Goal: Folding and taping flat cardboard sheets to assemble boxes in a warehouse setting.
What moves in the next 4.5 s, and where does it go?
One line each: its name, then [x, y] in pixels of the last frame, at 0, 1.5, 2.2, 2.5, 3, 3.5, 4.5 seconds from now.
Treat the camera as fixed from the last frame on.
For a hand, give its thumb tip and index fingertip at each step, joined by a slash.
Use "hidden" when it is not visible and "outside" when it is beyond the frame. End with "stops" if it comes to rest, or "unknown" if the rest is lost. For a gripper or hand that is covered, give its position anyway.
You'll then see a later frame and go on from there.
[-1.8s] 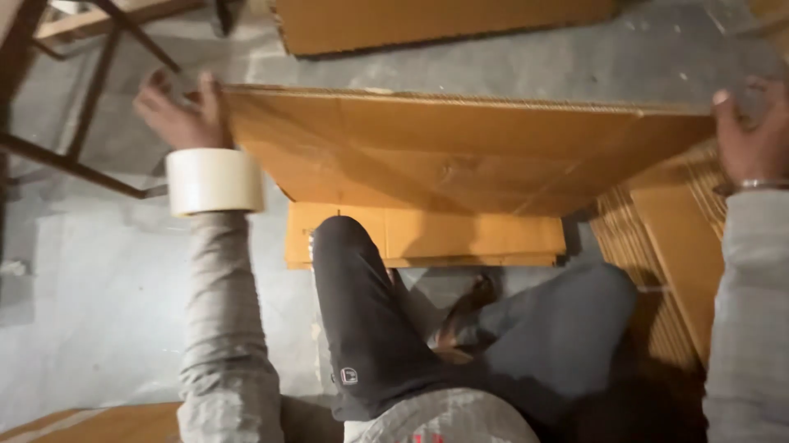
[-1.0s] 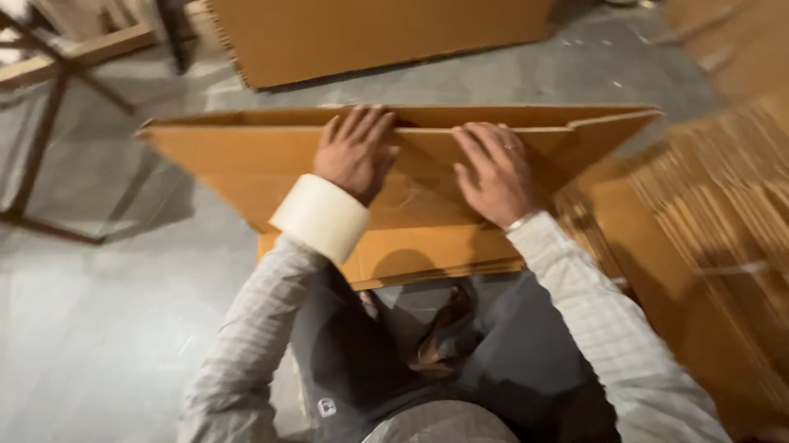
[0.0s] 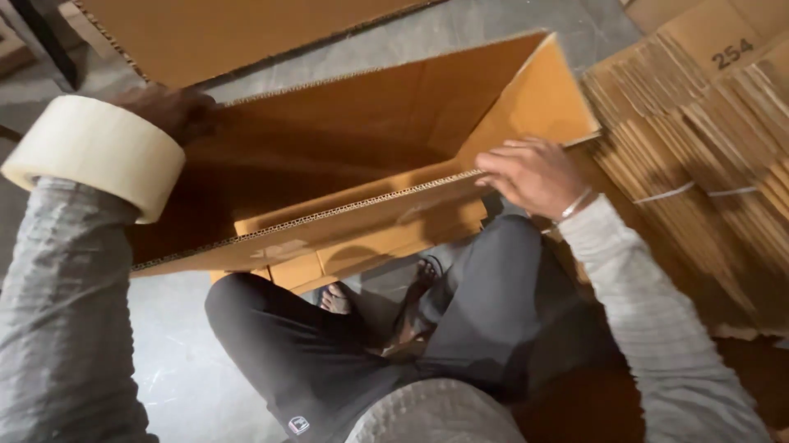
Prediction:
brown cardboard box: [357, 172] [357, 165] [365, 178] [370, 181] [374, 194] [363, 193] [365, 183]
left hand: [182, 147]/[205, 117] [250, 221]/[233, 232] [284, 196]/[286, 166] [323, 174]/[327, 159] [337, 175]/[339, 166] [362, 227]/[363, 191] [360, 224]/[356, 187]
right hand: [478, 182]/[487, 171] [458, 169]/[456, 162] [427, 223]/[427, 161] [426, 238]/[421, 168] [431, 237]/[427, 175] [471, 209]/[483, 155] [452, 140]/[447, 123]

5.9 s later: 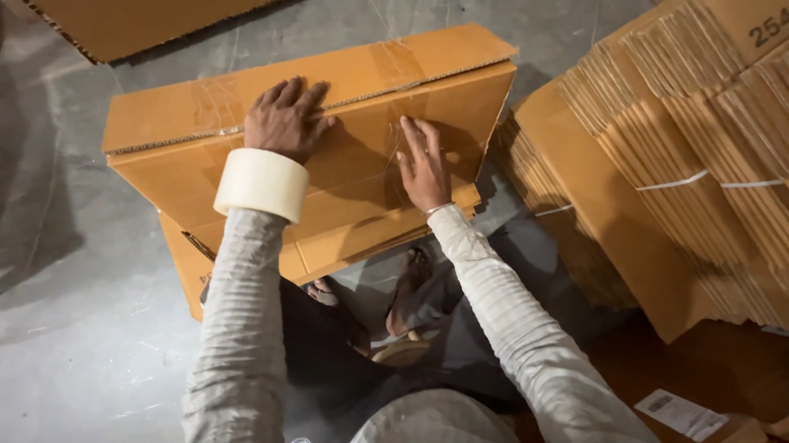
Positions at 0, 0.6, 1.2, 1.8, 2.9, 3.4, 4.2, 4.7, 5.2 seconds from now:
brown cardboard box: [327, 148] [321, 144] [318, 151] [321, 155] [324, 161] [325, 163] [327, 158] [330, 162] [340, 158]
clear tape strip: [401, 154] [401, 154] [399, 149] [404, 147] [410, 220] [409, 244] [415, 261] [448, 213] [450, 206]
left hand: [334, 120]/[321, 82] [335, 122]/[321, 86] [338, 128]/[321, 89] [336, 129]/[321, 91] [341, 126]/[324, 92] [342, 156]/[324, 90] [339, 155]/[326, 92] [344, 157]/[328, 95] [345, 164]/[332, 102]
right hand: [401, 154]/[404, 121] [394, 139]/[399, 130] [388, 137]/[395, 136] [390, 140]/[400, 141] [417, 258]/[419, 256] [412, 316]/[413, 312] [412, 342]/[409, 336] [436, 238]/[450, 235] [442, 206]/[443, 203]

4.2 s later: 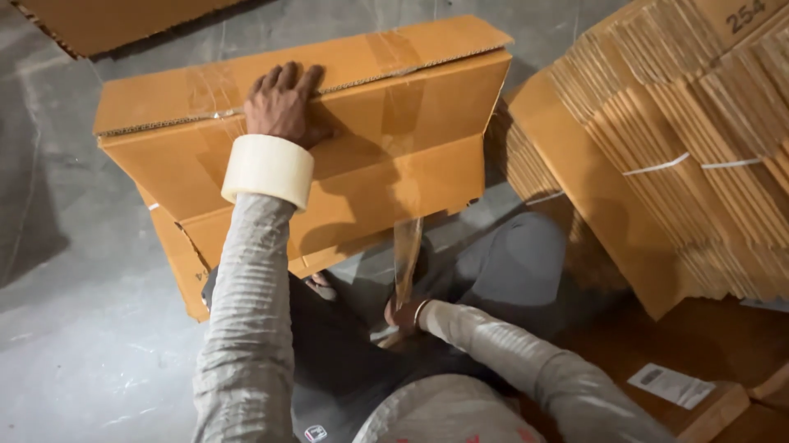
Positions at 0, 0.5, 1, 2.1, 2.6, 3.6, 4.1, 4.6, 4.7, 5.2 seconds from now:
brown cardboard box: [320, 141] [323, 146] [333, 142] [321, 137] [284, 162] [295, 171] stops
clear tape strip: [406, 252] [439, 201] [440, 196] hidden hidden hidden hidden hidden hidden hidden
clear tape strip: [213, 90] [213, 90] [213, 90] [213, 90] [213, 90] [199, 174] [210, 166] [178, 178] [178, 178] [201, 183]
left hand: [332, 138]/[319, 74] [337, 141]/[321, 77] [339, 148]/[325, 83] [314, 174]/[301, 139] [120, 205]/[76, 193] [161, 223]/[116, 209] [173, 226]/[132, 209] stops
right hand: [404, 332]/[402, 326] [427, 226]/[441, 224] [433, 196]/[433, 193] [353, 162]/[354, 147] [266, 203]/[255, 169] [219, 183]/[220, 180] [225, 137]/[228, 139] [211, 241]/[192, 214] [206, 235]/[190, 218] [217, 211]/[225, 209]

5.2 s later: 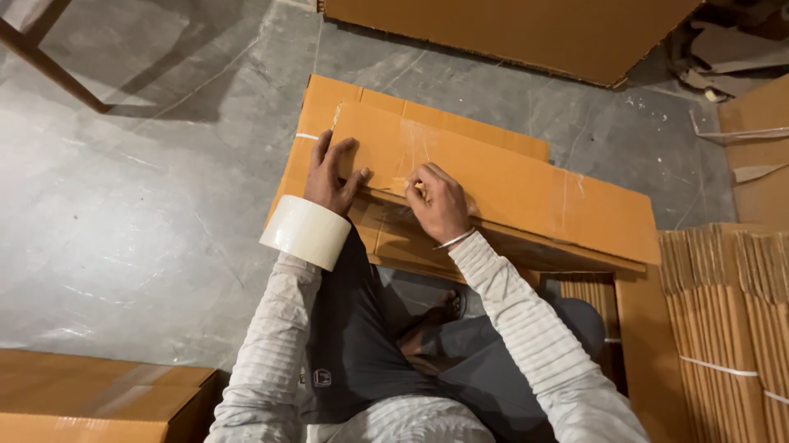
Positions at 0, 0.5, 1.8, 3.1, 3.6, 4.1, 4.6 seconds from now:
brown cardboard box: [481, 197] [486, 195] [487, 192] [503, 207] [501, 195] [481, 208] [508, 210]
clear tape strip: [415, 160] [427, 165] [437, 121] [423, 164] [432, 162] [541, 150] [549, 197]
left hand: [366, 172]/[350, 142] [366, 174]/[351, 141] [367, 193]/[356, 163] [389, 237]/[372, 166] [399, 250]/[402, 185] [403, 244]/[403, 187] [417, 240]/[422, 190]
right hand: [408, 185]/[414, 187] [448, 165]/[452, 170] [482, 74]/[475, 81] [446, 84]/[447, 86] [496, 76]/[496, 77] [518, 160]/[540, 138] [475, 252]/[470, 242]

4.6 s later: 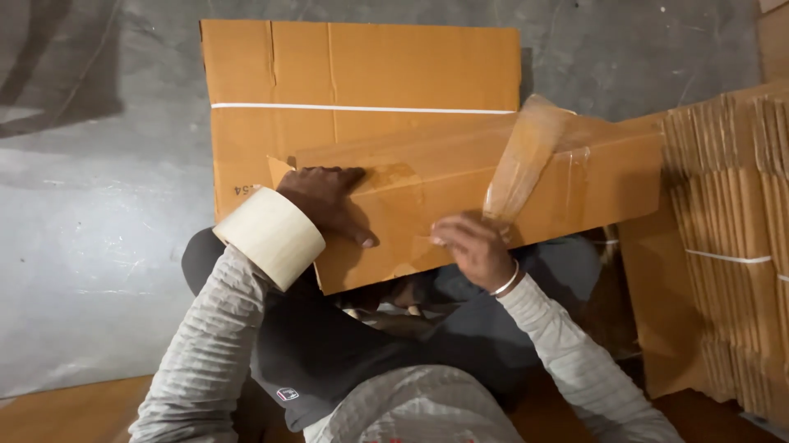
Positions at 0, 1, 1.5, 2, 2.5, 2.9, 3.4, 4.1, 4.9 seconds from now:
brown cardboard box: [469, 191] [477, 210] [369, 99] [349, 103] [344, 134] [344, 134] [344, 134] [336, 96] [331, 91]
clear tape strip: [520, 160] [604, 204] [492, 212] [521, 222] [474, 205] [447, 206] [473, 183] [415, 102] [413, 90]
clear tape strip: [573, 160] [573, 160] [573, 160] [573, 160] [573, 160] [573, 160] [573, 160] [573, 160] [423, 117]
left hand: [365, 249]/[364, 174] [367, 239]/[301, 171] [175, 164]/[154, 148] [258, 183]/[229, 154] [441, 263]/[451, 146] [434, 187]/[437, 184] [423, 188]/[428, 165] [393, 197]/[378, 114] [393, 198]/[380, 112]
right hand: [440, 237]/[432, 230] [664, 206]/[664, 193] [555, 195]/[563, 178] [536, 209]/[541, 196] [639, 156]/[574, 148] [440, 240]/[461, 181] [477, 190]/[479, 168] [403, 71]/[396, 48] [395, 60]/[395, 55]

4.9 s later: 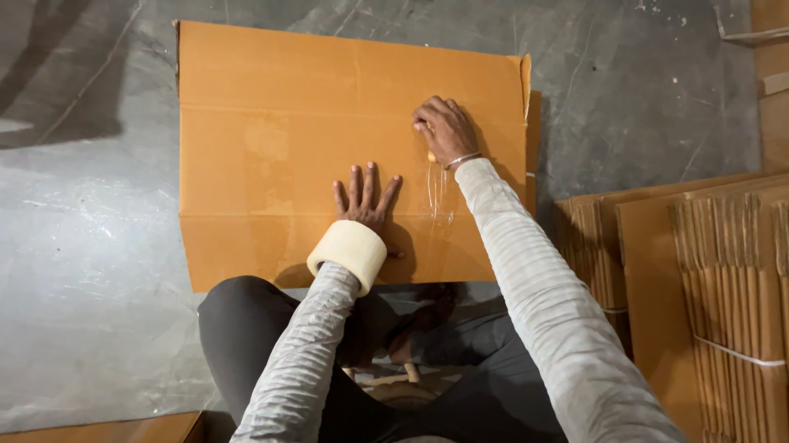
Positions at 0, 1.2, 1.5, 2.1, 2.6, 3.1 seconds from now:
clear tape strip: [438, 178] [437, 161] [441, 191] [438, 272] [454, 349] [575, 417]
left hand: [400, 260]/[397, 174] [402, 254]/[396, 171] [401, 248]/[395, 168] [397, 245]/[394, 165] [395, 244]/[391, 164] [427, 266]/[428, 178]
right hand: [417, 125]/[418, 120] [427, 173]/[424, 168] [435, 233]/[428, 223] [430, 342]/[426, 340] outside outside

